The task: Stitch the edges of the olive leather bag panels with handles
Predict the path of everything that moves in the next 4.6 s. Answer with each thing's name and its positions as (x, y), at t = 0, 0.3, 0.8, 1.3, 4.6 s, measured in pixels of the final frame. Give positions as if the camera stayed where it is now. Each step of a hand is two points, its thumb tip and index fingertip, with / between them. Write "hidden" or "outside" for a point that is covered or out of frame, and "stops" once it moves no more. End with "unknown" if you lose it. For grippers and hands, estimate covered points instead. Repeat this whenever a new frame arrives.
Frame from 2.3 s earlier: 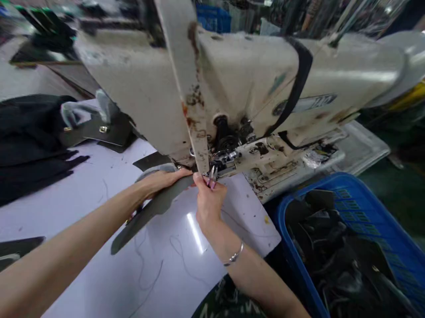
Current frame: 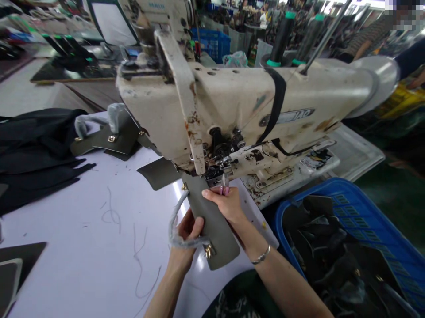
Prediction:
olive leather bag panel with wrapped handle: (209, 221) (207, 220) (209, 222) (209, 215) (182, 197)
pink thread snips: (224, 185) (223, 191) (230, 188) (228, 178) (214, 184)
left hand: (203, 213)/(200, 206) (207, 205)/(205, 203) (206, 205)/(205, 202) (203, 196)/(201, 194) (192, 177)/(195, 180)
right hand: (202, 191)/(205, 200) (203, 197)/(205, 196) (211, 196)/(213, 202) (204, 186)/(213, 190) (195, 183)/(198, 185)

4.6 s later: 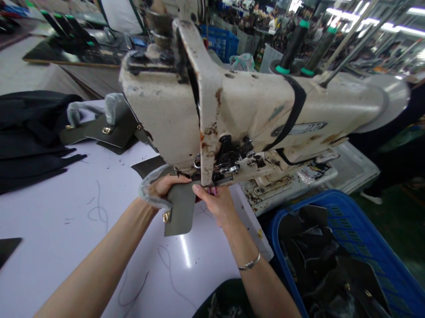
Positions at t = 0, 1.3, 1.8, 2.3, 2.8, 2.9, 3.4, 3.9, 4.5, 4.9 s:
olive leather bag panel with wrapped handle: (178, 200) (187, 199) (186, 191) (190, 192) (189, 189) (187, 189) (190, 195) (184, 188) (183, 184) (180, 186)
pink thread snips: (214, 188) (219, 184) (224, 184) (224, 178) (224, 180) (222, 181) (221, 187) (222, 190) (216, 195) (217, 196)
right hand: (194, 186)/(197, 188) (197, 185)/(201, 185) (206, 188)/(213, 198) (210, 183)/(220, 191) (209, 182)/(222, 193) (207, 181)/(219, 193) (203, 189)/(209, 196) (203, 192)/(206, 198) (195, 196)/(203, 208) (199, 191)/(198, 201)

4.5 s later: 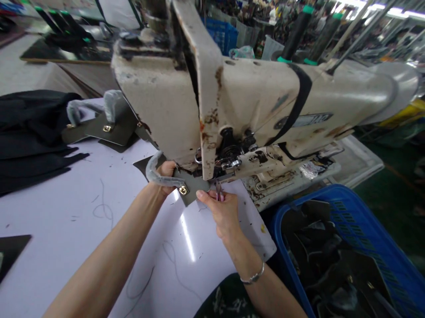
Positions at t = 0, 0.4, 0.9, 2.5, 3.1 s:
olive leather bag panel with wrapped handle: (185, 181) (182, 183) (182, 181) (145, 188) (153, 205)
left hand: (190, 152)/(191, 150) (191, 157)/(185, 157) (187, 145)/(188, 152) (167, 180)/(163, 176) (174, 194)/(168, 193)
right hand: (197, 193)/(205, 204) (202, 188)/(200, 197) (200, 182)/(196, 192) (202, 183)/(204, 198) (206, 186)/(206, 197)

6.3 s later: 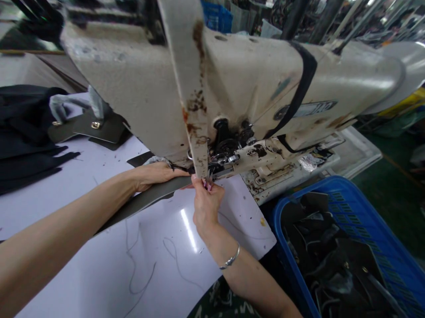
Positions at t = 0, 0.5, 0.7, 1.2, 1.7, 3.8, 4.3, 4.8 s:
olive leather bag panel with wrapped handle: (146, 199) (154, 222) (162, 229) (210, 223) (212, 215) (169, 171) stops
olive leather bag panel with wrapped handle: hidden hidden hidden hidden hidden outside outside (109, 303)
pink thread snips: (208, 184) (208, 183) (209, 182) (219, 178) (220, 177) hidden (248, 193) (187, 221)
right hand: (194, 174)/(192, 186) (195, 174)/(188, 185) (196, 175)/(193, 187) (200, 178)/(201, 184) (200, 177)/(204, 185) unknown

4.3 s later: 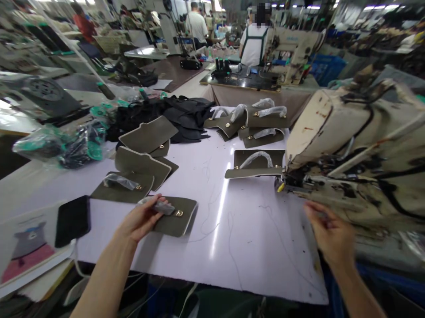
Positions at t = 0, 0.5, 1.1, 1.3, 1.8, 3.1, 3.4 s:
olive leather bag panel with wrapped handle: (169, 214) (270, 201) (278, 170) (278, 163) (280, 152) (282, 150) (281, 149)
pink thread snips: (323, 216) (271, 202) (295, 198) (294, 200) (293, 191) stops
left hand: (159, 200)/(162, 196) (234, 189)/(233, 183) (256, 180)/(250, 175) (261, 173)/(254, 169) (265, 163)/(259, 159) (266, 157)/(260, 156) (266, 157)/(261, 155)
right hand: (290, 207)/(289, 206) (256, 198)/(251, 196) (278, 190)/(284, 209) (277, 190)/(279, 204) (281, 179)/(273, 189) stops

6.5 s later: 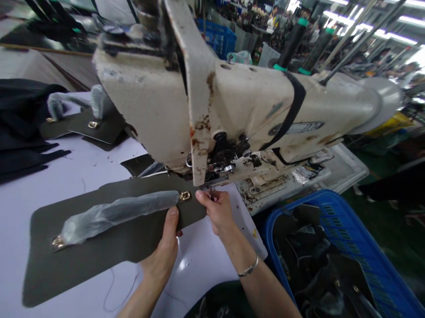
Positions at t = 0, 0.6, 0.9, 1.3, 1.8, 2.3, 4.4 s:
olive leather bag panel with wrapped handle: (151, 168) (151, 168) (151, 171) (140, 170) (141, 168) (109, 123) (104, 122)
olive leather bag panel with wrapped handle: (113, 228) (151, 211) (137, 223) (137, 223) (137, 223) (137, 223) (166, 208)
pink thread snips: (211, 194) (213, 192) (205, 203) (175, 201) (169, 186) (167, 205) (221, 183)
left hand: (177, 207)/(175, 214) (203, 235)/(207, 249) (171, 172)/(172, 166) (150, 170)/(153, 166) (146, 174)/(151, 169) (106, 111)/(104, 114) (199, 205)/(206, 211)
right hand: (196, 192)/(199, 203) (199, 187)/(209, 203) (185, 198)/(185, 212) (174, 182)/(157, 193) (174, 176)/(161, 178) (168, 184)/(150, 198) (197, 195)/(204, 190)

